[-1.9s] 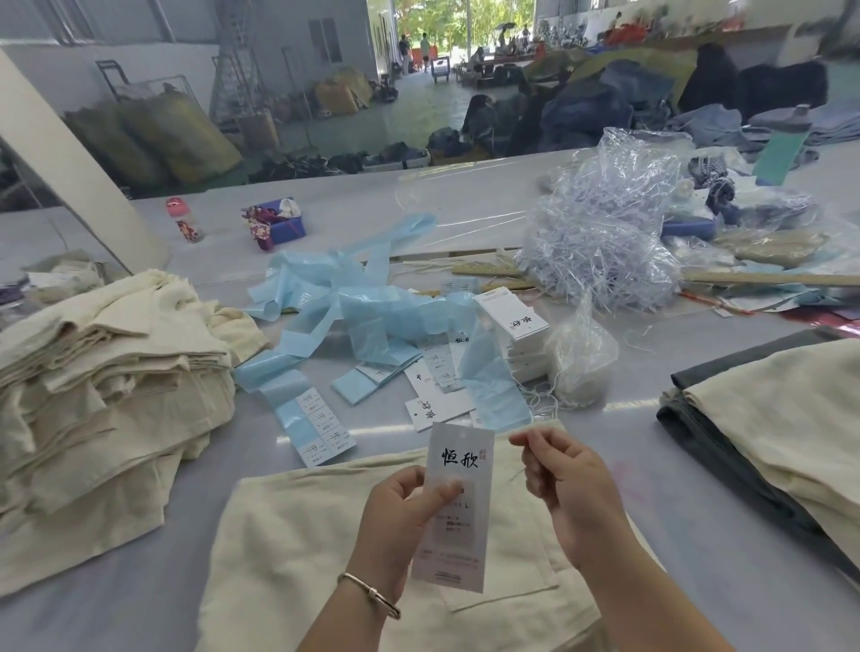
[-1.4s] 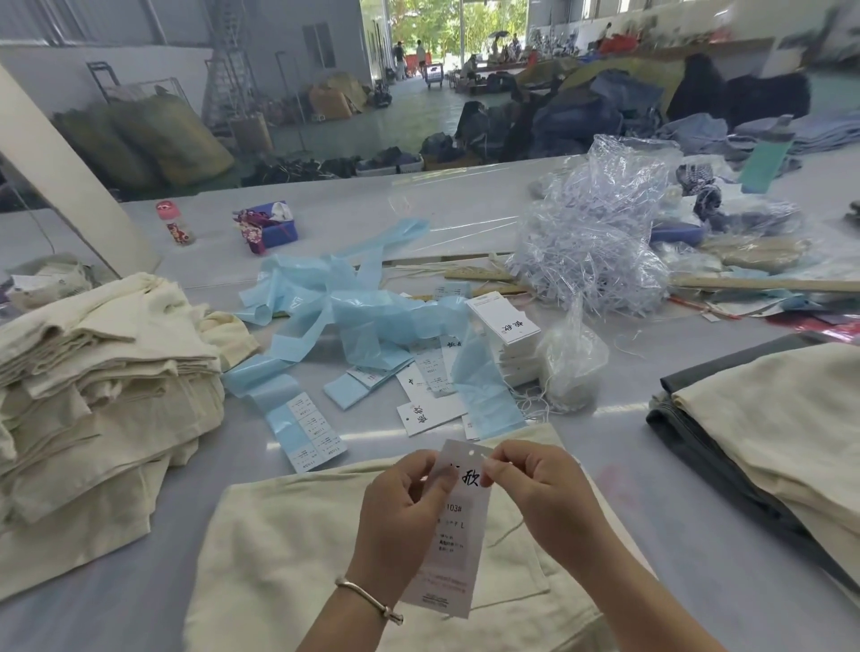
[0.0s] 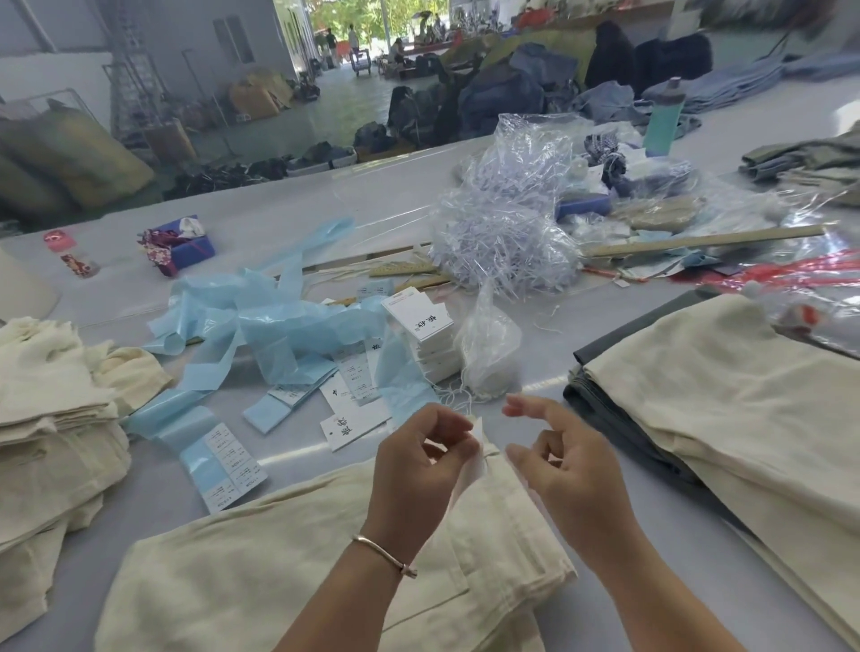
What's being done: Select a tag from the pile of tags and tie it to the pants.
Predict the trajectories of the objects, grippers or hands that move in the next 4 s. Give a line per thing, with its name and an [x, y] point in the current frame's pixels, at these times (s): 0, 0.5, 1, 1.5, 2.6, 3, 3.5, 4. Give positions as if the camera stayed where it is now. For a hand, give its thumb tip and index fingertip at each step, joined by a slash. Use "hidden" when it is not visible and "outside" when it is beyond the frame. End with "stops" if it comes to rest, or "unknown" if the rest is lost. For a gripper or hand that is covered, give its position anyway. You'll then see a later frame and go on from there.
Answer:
white printed hang tag: [470, 465] [525, 514] [626, 378] [548, 404] [548, 404] [512, 431] [504, 442] hidden
left hand: [472, 444]/[471, 434] [518, 422]/[521, 409] [484, 454]/[478, 449] [470, 452]/[470, 449] [479, 434]/[483, 427] [494, 413]/[494, 418] [491, 417]/[492, 421] [492, 438]/[482, 431]
right hand: [509, 448]/[505, 406] [520, 437]/[522, 445] [525, 362]/[519, 366] [472, 441]/[475, 455] [498, 430]/[492, 425] [495, 416]/[499, 413] [493, 419]/[493, 418] [493, 438]/[494, 437]

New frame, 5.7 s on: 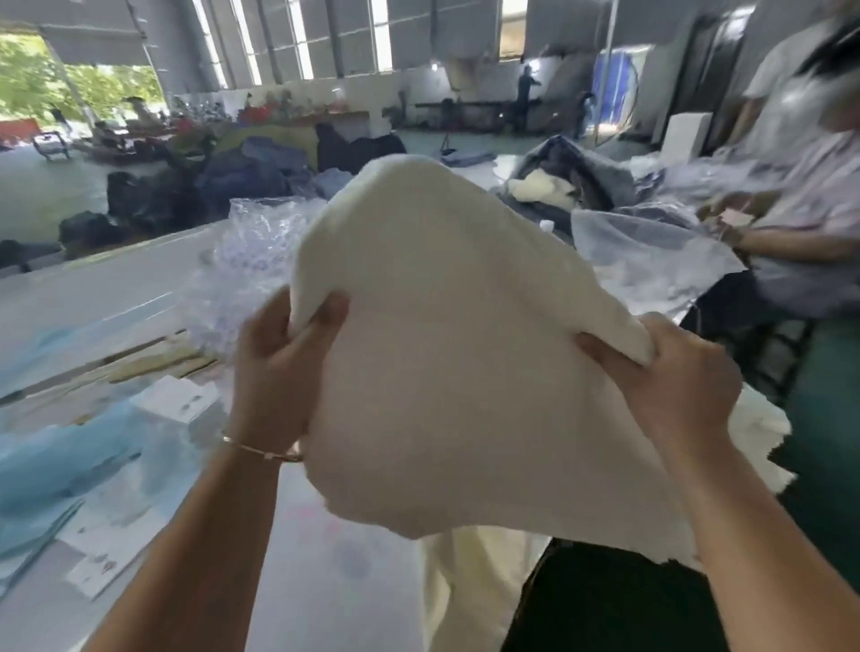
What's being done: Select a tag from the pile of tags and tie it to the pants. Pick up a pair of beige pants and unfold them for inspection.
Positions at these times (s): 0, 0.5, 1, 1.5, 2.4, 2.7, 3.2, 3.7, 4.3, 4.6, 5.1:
beige pants: [484, 376] [554, 324] [601, 290] [421, 388] stops

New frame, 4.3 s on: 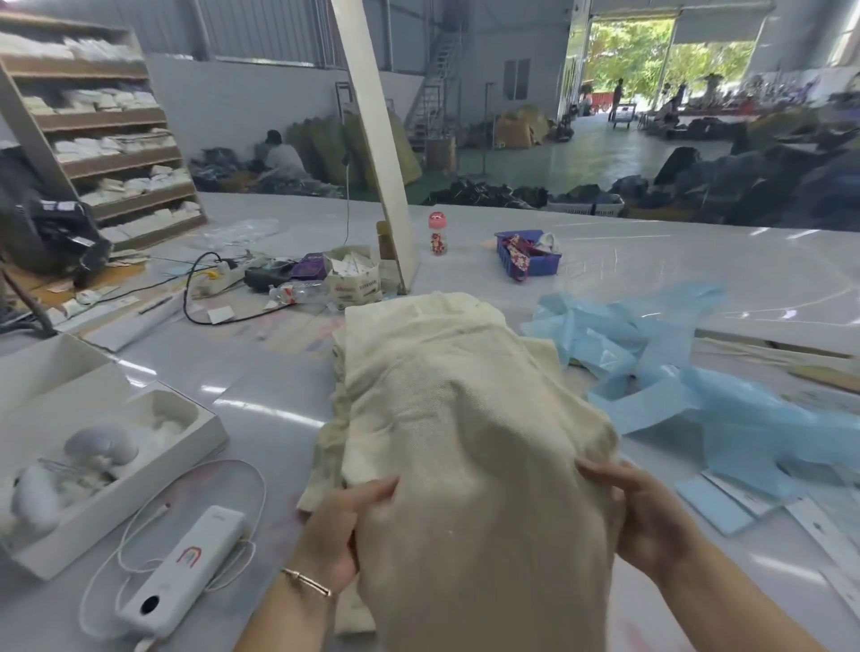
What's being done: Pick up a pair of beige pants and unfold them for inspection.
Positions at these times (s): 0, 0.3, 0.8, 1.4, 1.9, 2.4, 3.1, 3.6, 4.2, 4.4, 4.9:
beige pants: [484, 497] [499, 531] [568, 584] outside outside outside outside outside outside outside outside
left hand: [400, 485]/[415, 470] [375, 485]/[402, 467] [540, 557]/[543, 496] unknown
right hand: [581, 474]/[552, 448] [648, 488]/[605, 466] outside/[847, 587] unknown

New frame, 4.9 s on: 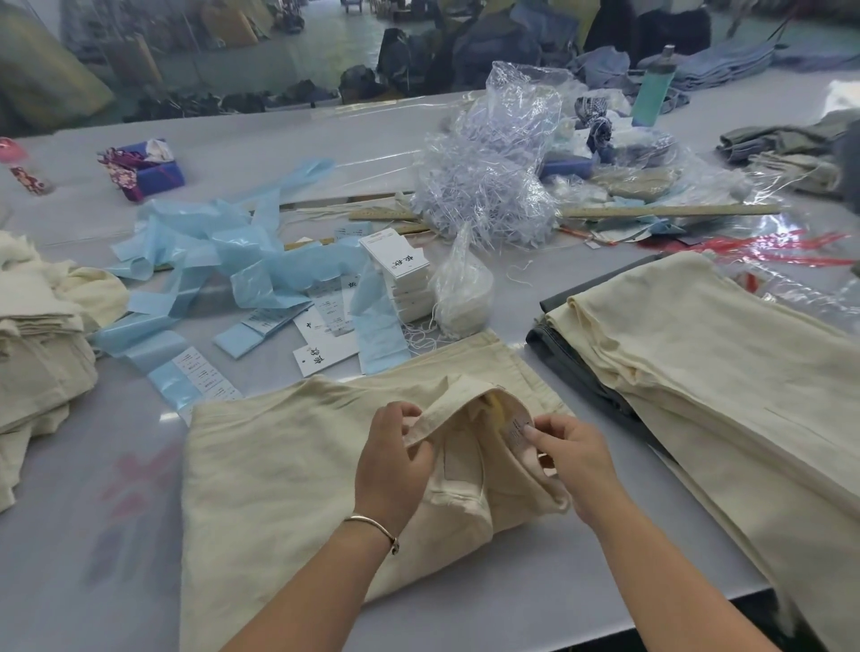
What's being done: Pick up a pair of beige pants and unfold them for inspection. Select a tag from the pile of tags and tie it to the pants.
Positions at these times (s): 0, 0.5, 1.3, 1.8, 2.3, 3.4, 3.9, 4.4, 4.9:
beige pants: [363, 484] [360, 486] [359, 489] [415, 445] stops
blue label backing strip: [181, 374] [181, 374] [181, 374] [181, 374] [181, 374] [167, 360] [165, 356] [156, 345] [135, 352]
small white sticker label: hidden hidden hidden hidden hidden [214, 385] [199, 403] [179, 398] [174, 397]
left hand: [424, 441]/[422, 418] [491, 452]/[496, 436] [485, 468]/[495, 461] [391, 474]/[363, 426] [213, 460]/[220, 443] [180, 389]/[184, 383] [169, 391]/[168, 385] [169, 370]/[175, 368] [160, 361]/[169, 358]
right hand: [525, 429]/[522, 434] [494, 445]/[479, 441] [487, 442]/[472, 439] [512, 391]/[486, 367] [289, 411]/[270, 409] [200, 399]/[230, 365] [208, 382]/[213, 363] [196, 382]/[181, 358] [168, 378]/[165, 367]

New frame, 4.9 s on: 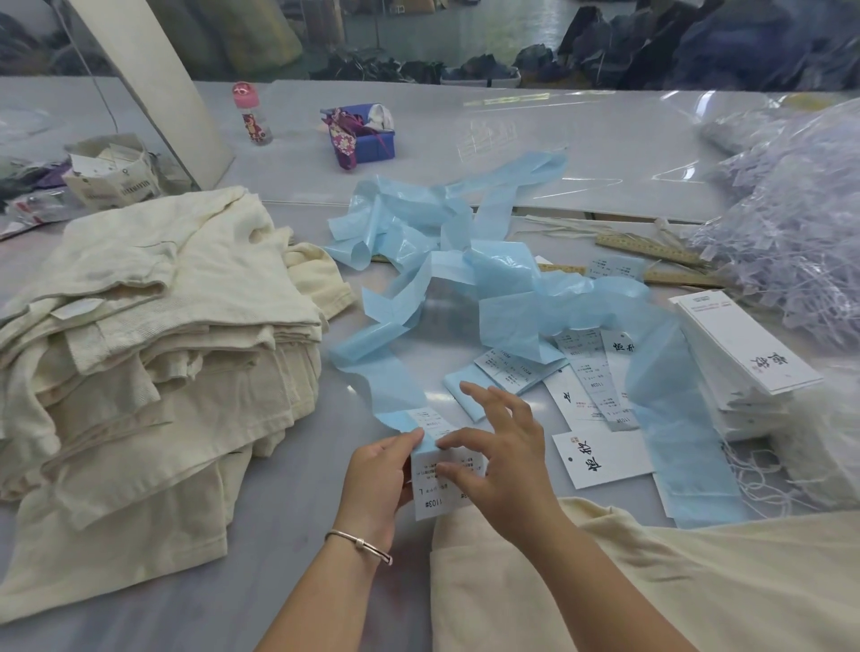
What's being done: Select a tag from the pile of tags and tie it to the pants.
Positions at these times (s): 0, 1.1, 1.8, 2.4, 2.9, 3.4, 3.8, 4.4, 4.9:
blue label backing strip: [417, 428] [417, 421] [405, 408] stops
small white sticker label: [441, 497] [435, 480] [509, 453] [506, 424] [508, 407] [506, 352] [502, 356] [491, 351] [455, 350]
white printed hang tag: [605, 456] [605, 456] [605, 456] [596, 463] [601, 456] [598, 456] [563, 495] [540, 496] [533, 474]
white printed hang tag: hidden hidden hidden hidden hidden hidden [577, 473] [553, 491] [601, 421]
left hand: [422, 429]/[441, 435] [410, 425]/[431, 438] [499, 446]/[497, 446] [495, 442]/[502, 427] [512, 462]/[507, 407] [578, 452]/[510, 355] [603, 464]/[501, 354] [555, 448]/[495, 357] [509, 436]/[462, 353]
right hand: [434, 462]/[433, 446] [448, 473]/[450, 470] [525, 452]/[531, 453] [575, 478]/[557, 421] [577, 492]/[576, 432] [597, 399]/[607, 398] [600, 457]/[569, 457] [568, 465]/[577, 439] [648, 440]/[640, 418]

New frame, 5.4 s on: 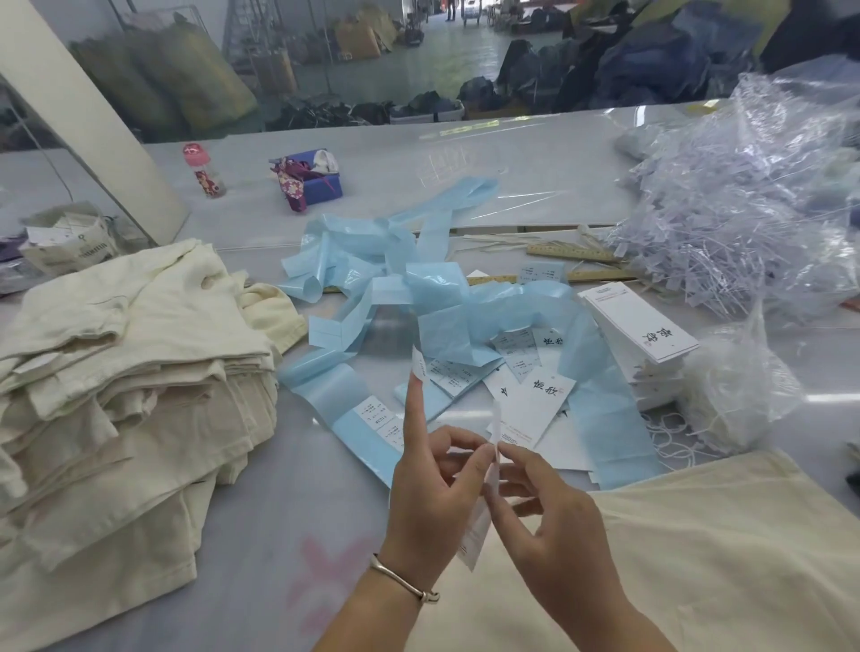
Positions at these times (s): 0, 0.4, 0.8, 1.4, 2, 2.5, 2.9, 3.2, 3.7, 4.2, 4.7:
small white sticker label: [418, 364] [606, 498] [803, 625] outside outside outside outside outside outside [704, 646] [702, 638]
white printed hang tag: [484, 495] [677, 584] outside outside outside outside outside outside outside outside [749, 635]
left hand: [492, 448]/[424, 370] [600, 527]/[596, 499] outside/[797, 638] outside outside outside outside outside outside/[812, 648] [671, 551]/[691, 589] [679, 555]/[688, 575]
right hand: [485, 492]/[489, 448] [664, 540]/[651, 514] outside/[814, 583] outside outside outside outside outside outside [721, 461]/[710, 455] [690, 446]/[685, 447]

